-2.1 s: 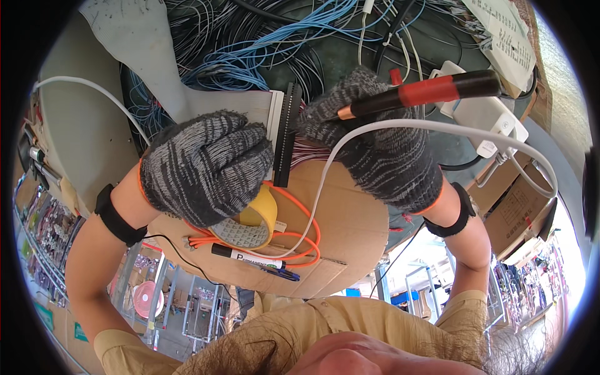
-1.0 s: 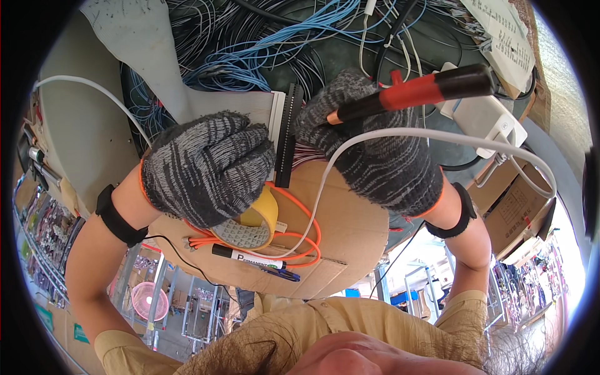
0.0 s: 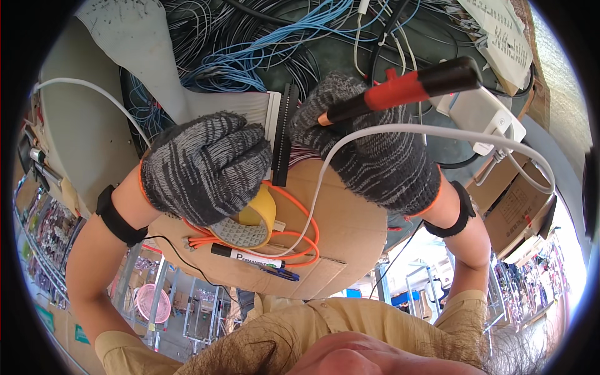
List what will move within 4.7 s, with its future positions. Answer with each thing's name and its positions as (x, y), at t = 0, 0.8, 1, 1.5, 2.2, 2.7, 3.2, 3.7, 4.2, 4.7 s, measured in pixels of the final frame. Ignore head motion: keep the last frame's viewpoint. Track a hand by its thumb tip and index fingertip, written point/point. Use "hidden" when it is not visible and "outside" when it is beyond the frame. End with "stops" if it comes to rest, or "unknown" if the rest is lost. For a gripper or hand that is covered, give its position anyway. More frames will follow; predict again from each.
red and black probe tool: (404, 92) (427, 77) (420, 81) (417, 72) (412, 65) (408, 67) (496, 170) (433, 261) (396, 241) (389, 198)
gray ribbon cable with black connector: (265, 117) (265, 117) (269, 116) (267, 116) (267, 115) (264, 113) (304, 71) (53, 125) stops
round cardboard sheet: (279, 225) (279, 225) (279, 225) (279, 225) (279, 225) (279, 225) (279, 225) (279, 225) (265, 214) (262, 198)
left hand: (235, 194)/(257, 163) (237, 195)/(257, 164) (239, 192)/(260, 161) (233, 183)/(262, 157) (234, 191)/(258, 156) (236, 188)/(260, 153) (341, 87)/(352, 46) (324, 80)/(398, 15) (164, 211)/(143, 195) (168, 192)/(145, 178)

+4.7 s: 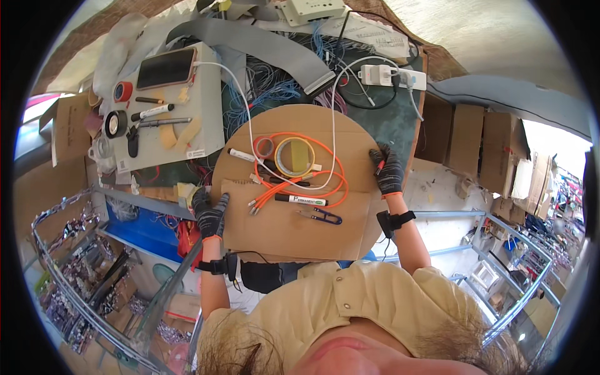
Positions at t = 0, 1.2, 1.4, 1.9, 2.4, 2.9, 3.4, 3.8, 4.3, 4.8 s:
red and black probe tool: (382, 164) (407, 133) (394, 120) (408, 88) (419, 113) (399, 148) (430, 109) (412, 76) (440, 156) (290, 276)
round cardboard sheet: (300, 183) (305, 173) (304, 175) (301, 163) (302, 161) (300, 152) (309, 152) (287, 159) stops
white power strip: (393, 78) (393, 78) (377, 89) (368, 51) (393, 52) (402, 52) (402, 52) (390, 54) (398, 60) (398, 60)
left hand: (226, 196)/(206, 188) (215, 185)/(191, 182) (216, 183)/(188, 180) (214, 189)/(191, 185) (231, 198)/(206, 190) (232, 181)/(209, 170) (271, 225)/(249, 195) (272, 224)/(250, 193) (208, 266)/(195, 244) (72, 234)/(68, 227)
right hand: (372, 153)/(379, 146) (411, 117)/(417, 109) (401, 100)/(398, 91) (407, 72)/(417, 65) (417, 97)/(428, 88) (387, 139)/(405, 139) (423, 94)/(442, 88) (404, 63)/(419, 56) (439, 136)/(451, 130) (272, 252)/(273, 242)

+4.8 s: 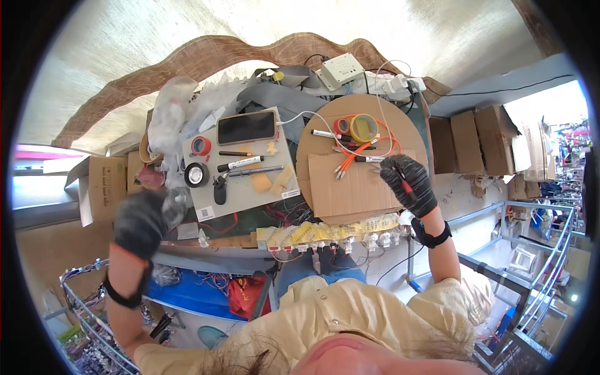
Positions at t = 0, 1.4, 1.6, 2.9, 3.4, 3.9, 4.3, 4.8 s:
red and black probe tool: (403, 183) (294, 81) (297, 78) (291, 75) hidden hidden hidden (292, 86)
ribbon cable connector with yellow tape: (278, 75) (280, 74) (279, 75) (278, 72) (287, 96) (287, 96) (287, 95) (278, 75)
left hand: (175, 205)/(169, 200) (257, 83)/(265, 77) (259, 88)/(267, 84) (265, 85)/(272, 81) (256, 108)/(268, 106) (256, 110)/(269, 109) (258, 109)/(269, 108) (266, 90)/(274, 86)
right hand: (391, 168)/(389, 165) (287, 71)/(288, 72) (286, 70)/(287, 72) (278, 65)/(279, 64) (295, 116)/(291, 107) (297, 110)/(299, 113) (297, 108)/(299, 111) (293, 79)/(285, 64)

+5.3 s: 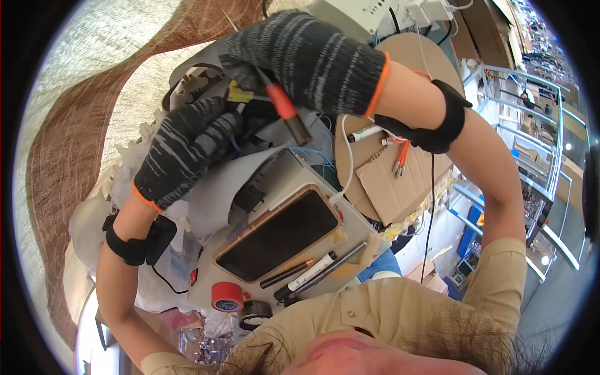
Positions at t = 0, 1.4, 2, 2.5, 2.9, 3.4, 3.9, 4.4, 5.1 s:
red and black probe tool: (280, 100) (401, 244) (405, 244) (402, 261) (408, 259) (392, 243) (442, 180) (406, 131) (406, 131)
ribbon cable connector with yellow tape: (240, 93) (230, 56) (230, 56) (230, 56) (230, 56) (230, 56) (230, 56) hidden hidden
multicolored wire harness with white plugs: hidden hidden hidden hidden hidden hidden (440, 221) (440, 221) (420, 223)
left hand: (217, 139)/(229, 118) (216, 187)/(216, 193) (186, 235)/(207, 212) (223, 186)/(239, 170) (227, 177)/(236, 164) (173, 211)/(180, 198) outside/(179, 365) (371, 335)/(362, 332) (359, 234)/(351, 232)
right hand: (253, 63)/(218, 45) (377, 222)/(375, 208) (394, 241)/(394, 209) (387, 252)/(390, 235) (394, 235)/(396, 231) (377, 226)/(367, 209) (437, 164)/(447, 152) (437, 152)/(434, 131) (433, 195)/(431, 189)

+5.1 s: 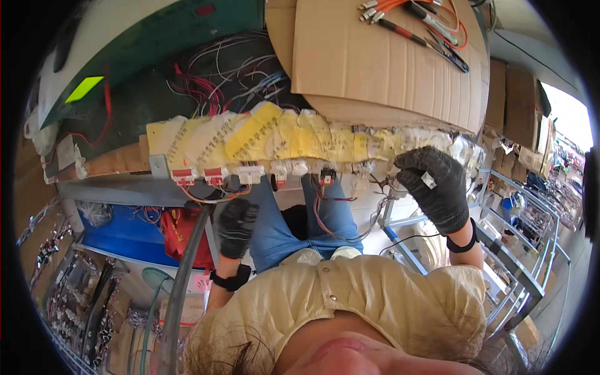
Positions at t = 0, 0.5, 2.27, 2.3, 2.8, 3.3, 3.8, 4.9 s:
multicolored wire harness with white plugs: (352, 211) (359, 217) (358, 180) (369, 176) (348, 183) stops
left hand: (251, 209)/(242, 195) (293, 158)/(289, 138) (290, 131)/(282, 119) (294, 128)/(287, 115) (288, 218)/(276, 208) (252, 258)/(244, 247) (244, 236)/(236, 225) (284, 221)/(281, 208)
right hand: (401, 179)/(402, 160) (382, 243)/(384, 237) (436, 162)/(462, 157) (438, 163)/(462, 158) (447, 213)/(468, 211) (167, 21)/outside (165, 22)/outside (215, 1)/outside

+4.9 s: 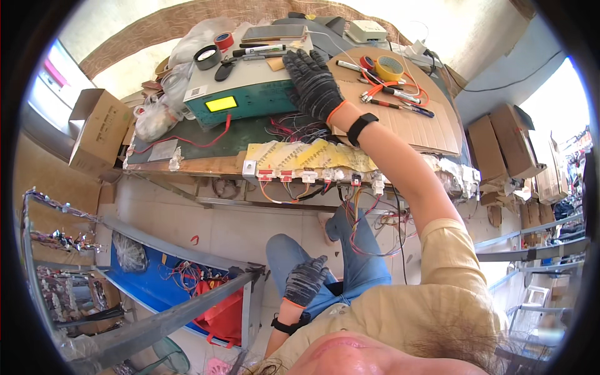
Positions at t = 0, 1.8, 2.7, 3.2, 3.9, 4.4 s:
left hand: (325, 270)/(323, 259) (339, 184)/(336, 174) stops

